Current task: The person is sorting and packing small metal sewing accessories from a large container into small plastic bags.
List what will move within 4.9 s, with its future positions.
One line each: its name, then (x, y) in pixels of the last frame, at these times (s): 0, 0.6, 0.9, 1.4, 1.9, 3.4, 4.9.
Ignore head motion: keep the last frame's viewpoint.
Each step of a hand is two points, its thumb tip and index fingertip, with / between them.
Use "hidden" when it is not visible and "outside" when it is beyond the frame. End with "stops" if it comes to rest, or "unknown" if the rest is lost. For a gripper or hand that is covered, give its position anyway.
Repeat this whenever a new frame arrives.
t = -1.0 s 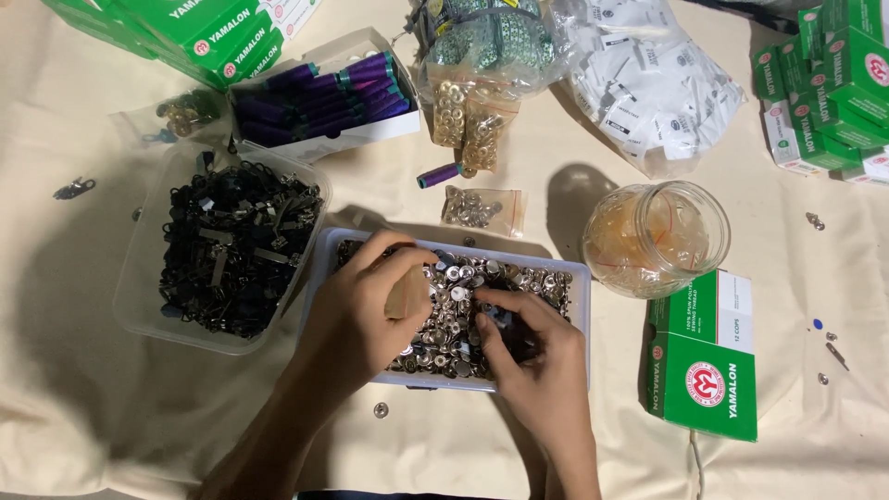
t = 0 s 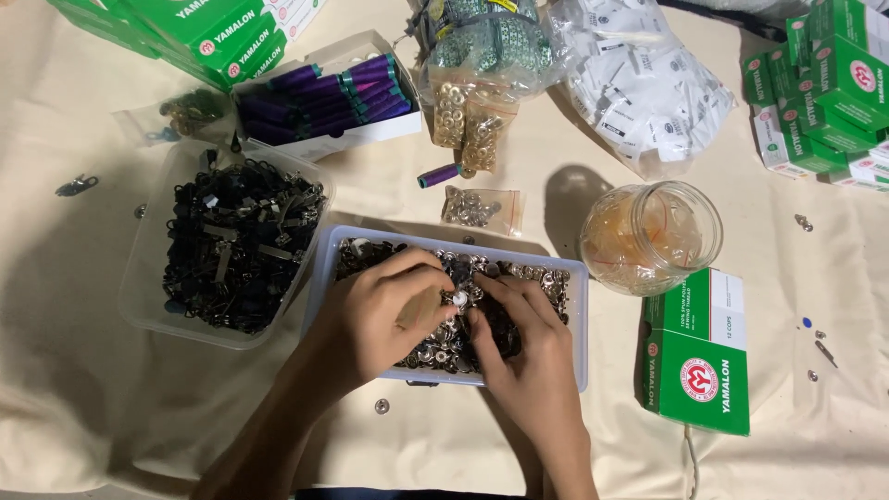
small clear plastic bag: (418, 307) (412, 298) (406, 276) (450, 223) (406, 225) (395, 282) (396, 288)
left hand: (454, 310)/(446, 297) (419, 304)/(439, 289) (437, 269)/(438, 249) (473, 270)/(481, 212) (439, 250)/(431, 229) (400, 285)/(411, 291) (429, 299)/(423, 298)
right hand: (475, 313)/(475, 277) (477, 320)/(469, 293) (488, 316)/(476, 303) (468, 321)/(469, 287) (436, 324)/(422, 287) (454, 332)/(445, 294) (453, 316)/(453, 297)

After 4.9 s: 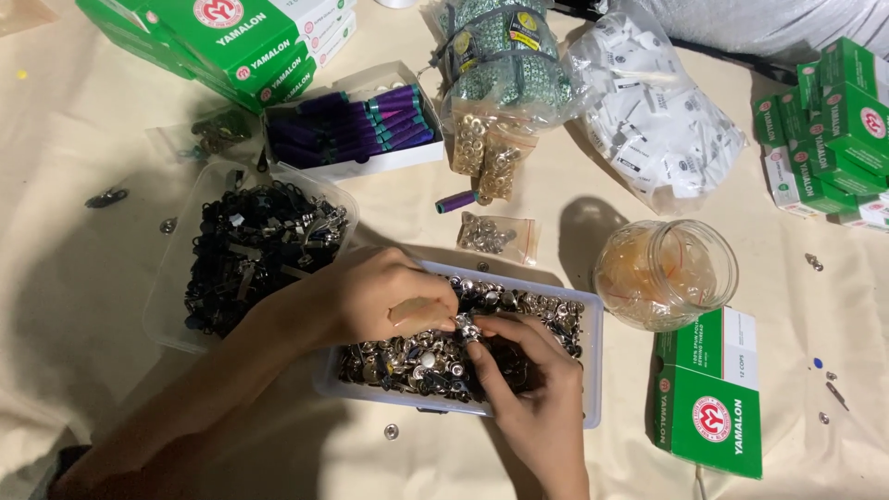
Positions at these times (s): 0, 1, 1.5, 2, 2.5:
small clear plastic bag: (417, 314) (439, 337) (444, 311) (431, 303) (434, 305)
left hand: (450, 327)/(443, 325) (454, 359)/(462, 328) (463, 338)/(470, 308) (441, 336)/(457, 286) (451, 330)/(444, 300)
right hand: (474, 345)/(473, 326) (453, 358)/(451, 344) (545, 334)/(534, 320) (504, 341)/(517, 309) (459, 365)/(466, 340)

